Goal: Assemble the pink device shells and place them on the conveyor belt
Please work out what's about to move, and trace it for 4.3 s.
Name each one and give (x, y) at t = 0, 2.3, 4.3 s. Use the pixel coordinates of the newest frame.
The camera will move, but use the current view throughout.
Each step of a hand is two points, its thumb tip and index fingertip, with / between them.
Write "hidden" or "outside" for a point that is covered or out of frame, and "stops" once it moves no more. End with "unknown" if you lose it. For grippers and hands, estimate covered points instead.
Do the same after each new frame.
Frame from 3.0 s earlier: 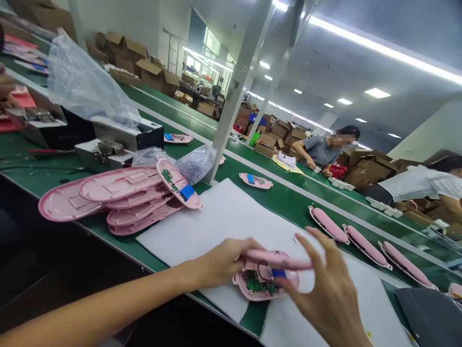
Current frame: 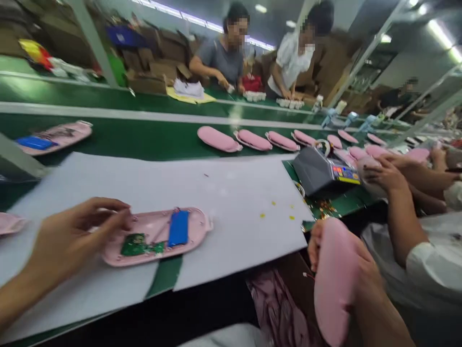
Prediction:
pink shell base with circuit board and blue battery: (155, 237) (162, 245) (162, 245)
pink oval shell cover: (335, 280) (156, 209) (147, 205)
left hand: (127, 214)/(122, 210) (133, 219)/(134, 210) (131, 211)/(133, 206)
right hand: (301, 220)/(293, 220) (314, 186)/(315, 189) (287, 192)/(286, 193)

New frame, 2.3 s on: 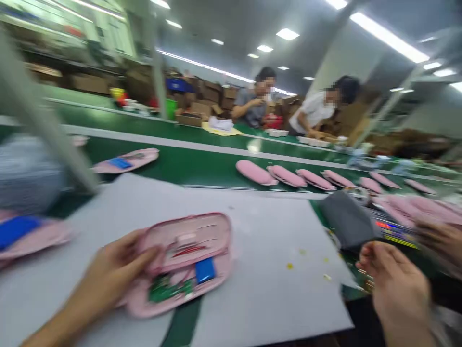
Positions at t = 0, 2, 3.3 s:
pink oval shell cover: (185, 242) (177, 246) (139, 273)
left hand: (164, 253)/(164, 241) (166, 245)/(166, 237) (122, 307)/(142, 273)
right hand: (359, 241)/(359, 245) (329, 246)/(326, 245) (162, 278)/(190, 252)

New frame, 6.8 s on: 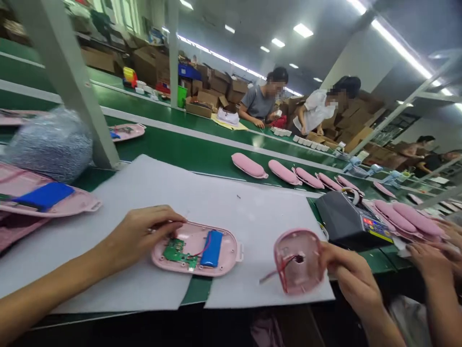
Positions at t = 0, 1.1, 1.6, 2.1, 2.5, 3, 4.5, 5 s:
pink shell base with circuit board and blue battery: (196, 250) (204, 260) stops
pink oval shell cover: hidden (180, 208) (191, 209) (200, 210) (175, 222) (178, 223) hidden hidden

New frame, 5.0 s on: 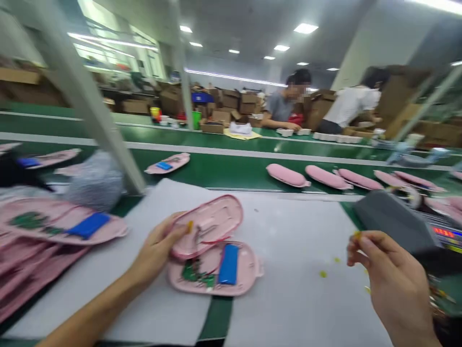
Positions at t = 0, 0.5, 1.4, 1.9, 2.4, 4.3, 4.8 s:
pink oval shell cover: hidden (174, 239) (176, 247) (174, 296) (227, 170) (259, 178) (259, 178)
pink shell base with circuit board and blue battery: (167, 164) (167, 164) (167, 164) (167, 164) hidden hidden (207, 261)
small strip of yellow tape: (357, 235) (171, 266) hidden hidden hidden hidden hidden
right hand: (355, 241)/(354, 243) (178, 262)/(181, 270) (185, 249)/(198, 245) (215, 322)/(195, 249) (230, 180)/(236, 169) unknown

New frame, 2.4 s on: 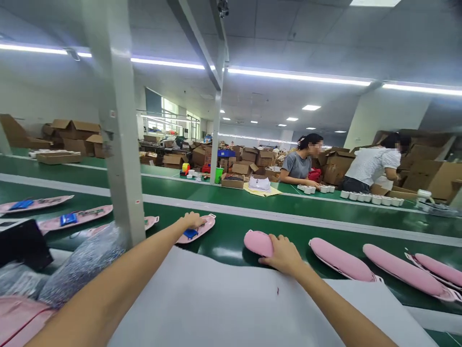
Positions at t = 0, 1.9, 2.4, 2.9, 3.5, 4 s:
pink oval shell cover: (260, 243) (305, 262) stops

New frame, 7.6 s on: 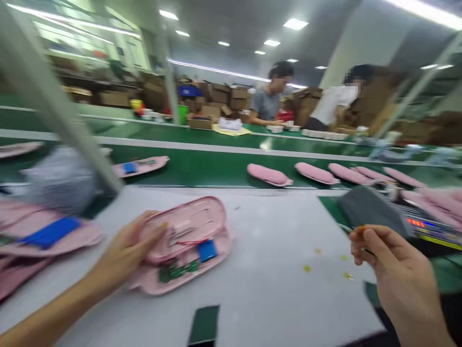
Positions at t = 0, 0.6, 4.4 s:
pink oval shell cover: (183, 228) (119, 251) (250, 172)
small strip of yellow tape: (165, 227) (121, 248) hidden
left hand: (165, 232)/(164, 221) (118, 251)/(133, 239) unknown
right hand: (353, 234)/(350, 234) (139, 267)/(143, 273) (404, 299)/(399, 293)

